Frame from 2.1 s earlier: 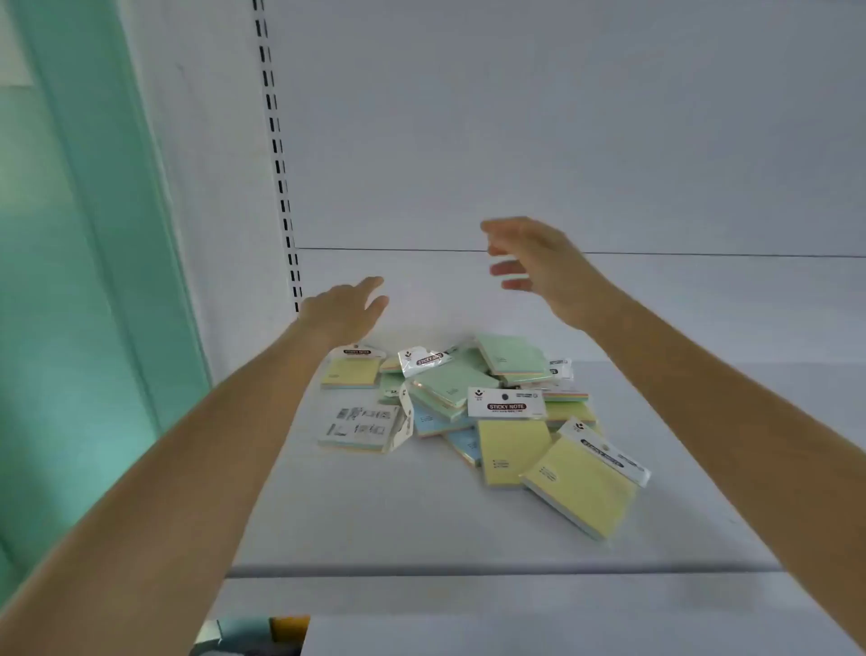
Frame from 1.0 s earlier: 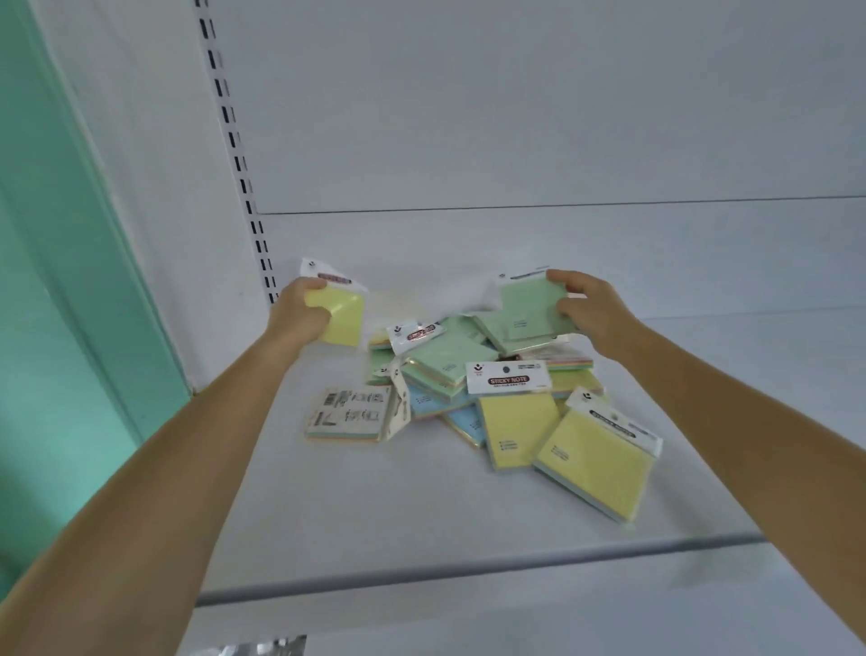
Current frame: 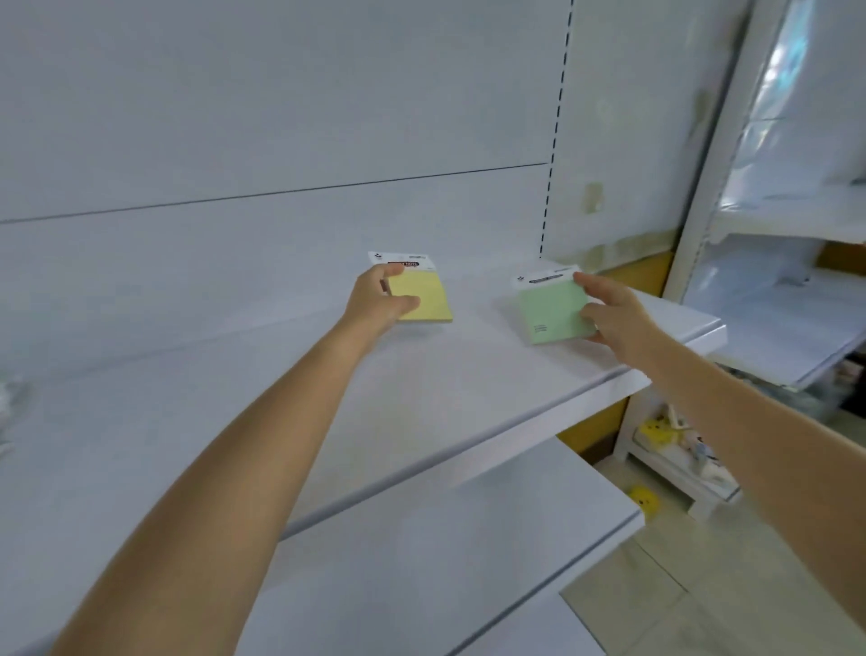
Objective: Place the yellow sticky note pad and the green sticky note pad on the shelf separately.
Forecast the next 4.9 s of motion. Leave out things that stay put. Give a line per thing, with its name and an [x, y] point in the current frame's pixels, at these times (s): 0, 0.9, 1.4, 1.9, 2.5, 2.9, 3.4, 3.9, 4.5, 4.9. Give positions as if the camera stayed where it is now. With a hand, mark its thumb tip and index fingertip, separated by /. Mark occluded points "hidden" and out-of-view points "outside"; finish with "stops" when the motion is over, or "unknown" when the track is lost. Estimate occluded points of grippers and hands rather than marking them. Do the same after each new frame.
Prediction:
yellow sticky note pad: [419, 292] [495, 285] [493, 284] [480, 287] stops
green sticky note pad: [553, 310] [538, 273] [544, 268] stops
left hand: [418, 302]/[403, 270] [485, 286]/[477, 282] [500, 287]/[481, 284] [447, 253]/[425, 236] outside outside outside outside outside outside
right hand: [587, 311]/[574, 278] [560, 262]/[546, 261] [549, 277]/[545, 267] [492, 275]/[475, 254] [96, 437]/[80, 412] outside outside outside outside outside

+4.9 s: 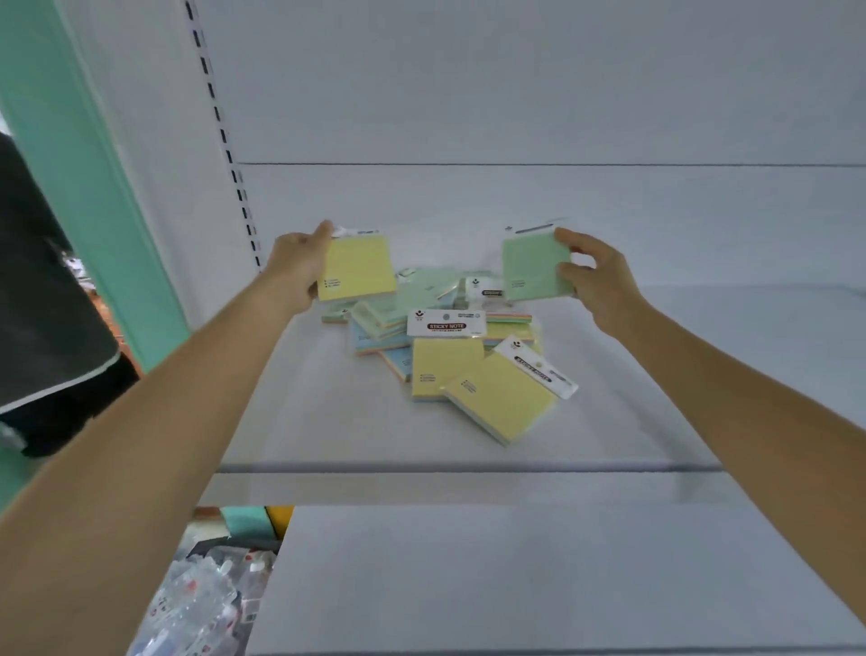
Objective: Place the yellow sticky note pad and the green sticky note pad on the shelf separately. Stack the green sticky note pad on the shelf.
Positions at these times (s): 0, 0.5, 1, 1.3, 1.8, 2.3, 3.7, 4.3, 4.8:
yellow sticky note pad: [357, 266] [723, 300] outside outside outside outside hidden hidden hidden
green sticky note pad: [536, 264] outside outside outside outside outside hidden hidden hidden
green sticky note pad: [406, 300] [406, 300] hidden hidden hidden hidden hidden [398, 298] [372, 291]
left hand: [336, 224]/[333, 248] [702, 252]/[676, 252] [853, 257]/[813, 259] outside/[844, 253] outside/[863, 253] outside/[864, 261] [531, 291]/[498, 272] [390, 287]/[351, 276] [369, 288]/[344, 251]
right hand: [565, 270]/[556, 233] outside outside outside outside outside [648, 346]/[613, 326] [488, 266]/[505, 280] [503, 278]/[501, 270]

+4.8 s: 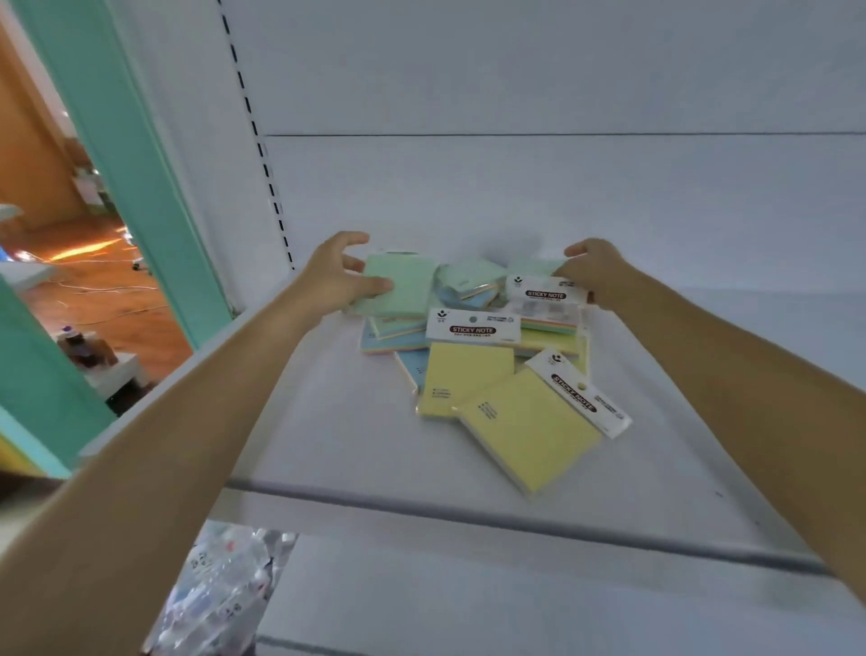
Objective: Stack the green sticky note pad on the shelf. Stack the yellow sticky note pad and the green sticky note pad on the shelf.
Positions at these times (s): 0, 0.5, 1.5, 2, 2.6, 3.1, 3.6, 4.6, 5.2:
green sticky note pad: [396, 283] [469, 247] [862, 280] outside outside outside outside outside outside
green sticky note pad: [537, 269] [674, 258] outside outside outside outside hidden hidden hidden
left hand: [393, 280]/[370, 237] [457, 245]/[456, 210] outside/[862, 237] outside outside outside outside outside/[856, 237] [462, 386]/[437, 378]
right hand: [554, 275]/[553, 265] [729, 259]/[708, 227] outside outside outside outside outside outside [599, 310]/[590, 317]

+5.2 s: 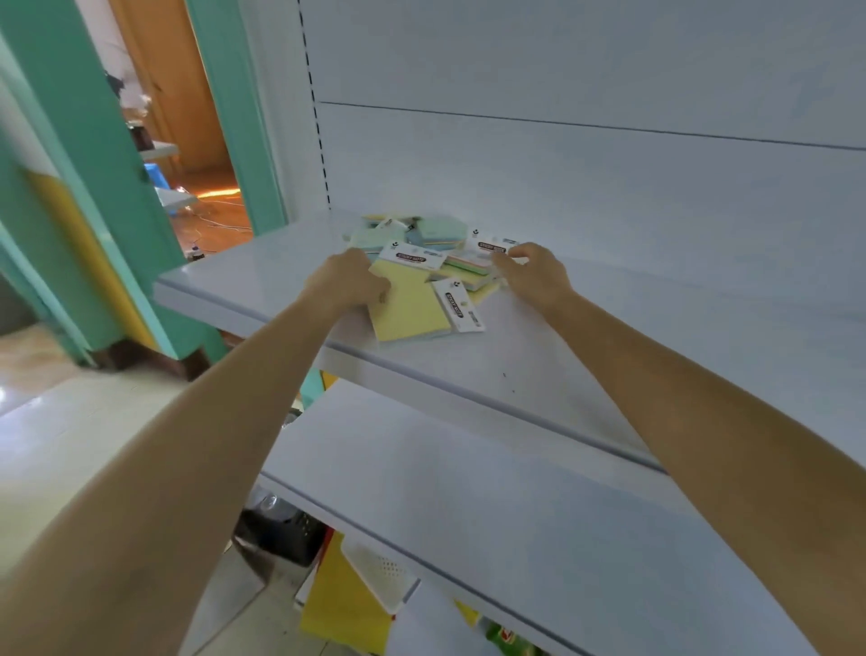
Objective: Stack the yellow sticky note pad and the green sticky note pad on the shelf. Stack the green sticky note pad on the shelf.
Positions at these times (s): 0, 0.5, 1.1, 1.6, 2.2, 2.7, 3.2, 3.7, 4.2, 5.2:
yellow sticky note pad: [399, 272] [397, 271] [542, 221] [801, 282] outside outside outside outside stops
green sticky note pad: [483, 252] [518, 249] [731, 302] outside outside outside outside stops
left hand: [381, 286]/[372, 281] [388, 287]/[362, 279] [529, 222]/[526, 214] [793, 282]/[777, 269] outside outside outside outside [798, 371]/[782, 332] [376, 232]/[350, 220]
right hand: [494, 253]/[501, 264] [517, 265]/[536, 252] [797, 308]/[763, 298] outside outside outside outside outside [861, 323]/[840, 280] [440, 224]/[460, 215]

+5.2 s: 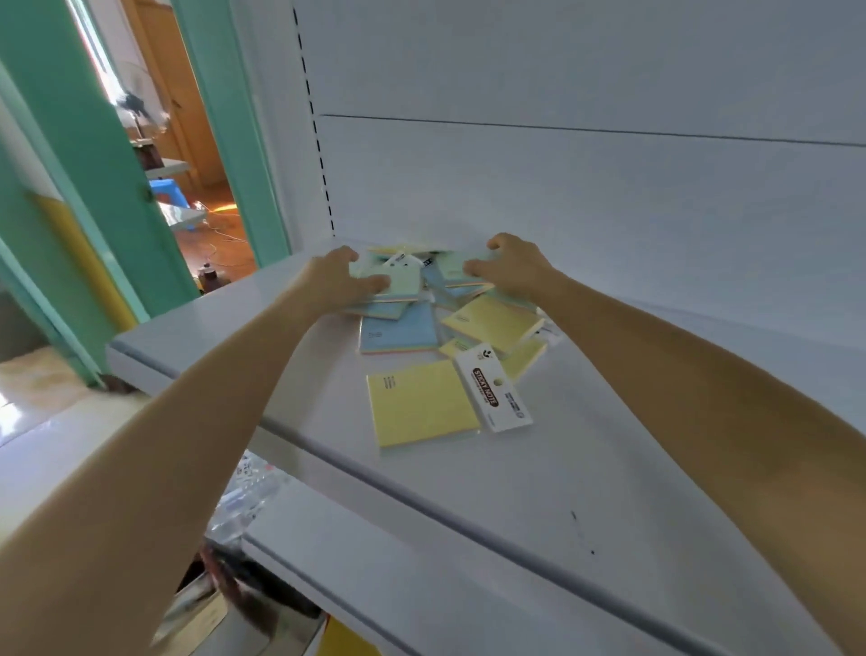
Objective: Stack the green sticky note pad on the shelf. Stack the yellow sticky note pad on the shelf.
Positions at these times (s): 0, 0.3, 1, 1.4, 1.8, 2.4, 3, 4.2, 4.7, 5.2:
green sticky note pad: [392, 277] [380, 275] [592, 279] outside outside outside outside outside stops
green sticky note pad: [463, 266] [480, 265] [765, 325] outside hidden outside outside hidden hidden hidden
left hand: [385, 274]/[354, 257] [373, 272]/[361, 250] [563, 266]/[588, 231] outside outside outside outside outside [818, 403]/[752, 358] [416, 273]/[413, 258]
right hand: [465, 261]/[488, 246] [484, 267]/[490, 244] [829, 349]/[825, 281] outside unknown

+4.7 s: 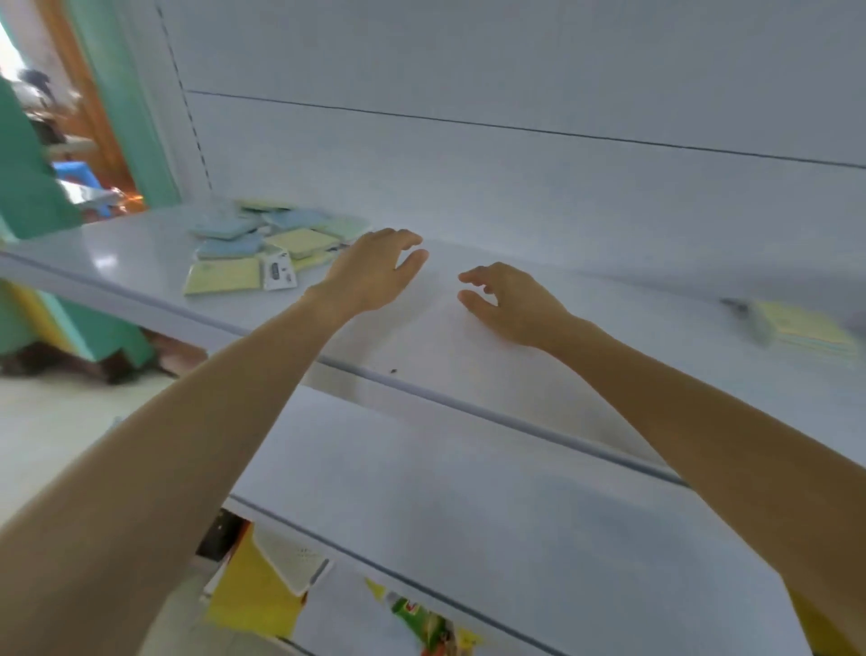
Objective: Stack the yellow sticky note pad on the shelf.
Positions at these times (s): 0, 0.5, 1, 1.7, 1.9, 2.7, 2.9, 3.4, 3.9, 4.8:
yellow sticky note pad: [267, 206] [267, 206] [275, 206] [277, 201] [304, 193] [636, 273] [693, 269] [727, 260] [806, 267] [816, 308]
yellow sticky note pad: [300, 242] [300, 242] [309, 237] [327, 223] [341, 218] [780, 353] outside [818, 300] [816, 315] hidden
left hand: [421, 251]/[414, 239] [242, 203]/[247, 195] [255, 188]/[258, 189] [248, 187]/[254, 172] [273, 190]/[284, 164] [600, 265]/[602, 256] [663, 264]/[666, 252] [721, 248]/[705, 245] [804, 283]/[785, 258] [801, 313]/[782, 277]
right hand: [459, 293]/[459, 278] [310, 222]/[329, 221] [308, 245]/[341, 221] [349, 232]/[347, 208] [366, 231]/[363, 202] [822, 379]/[820, 330] outside [858, 304]/[853, 277] [864, 318]/[864, 300] [824, 381]/[853, 371]

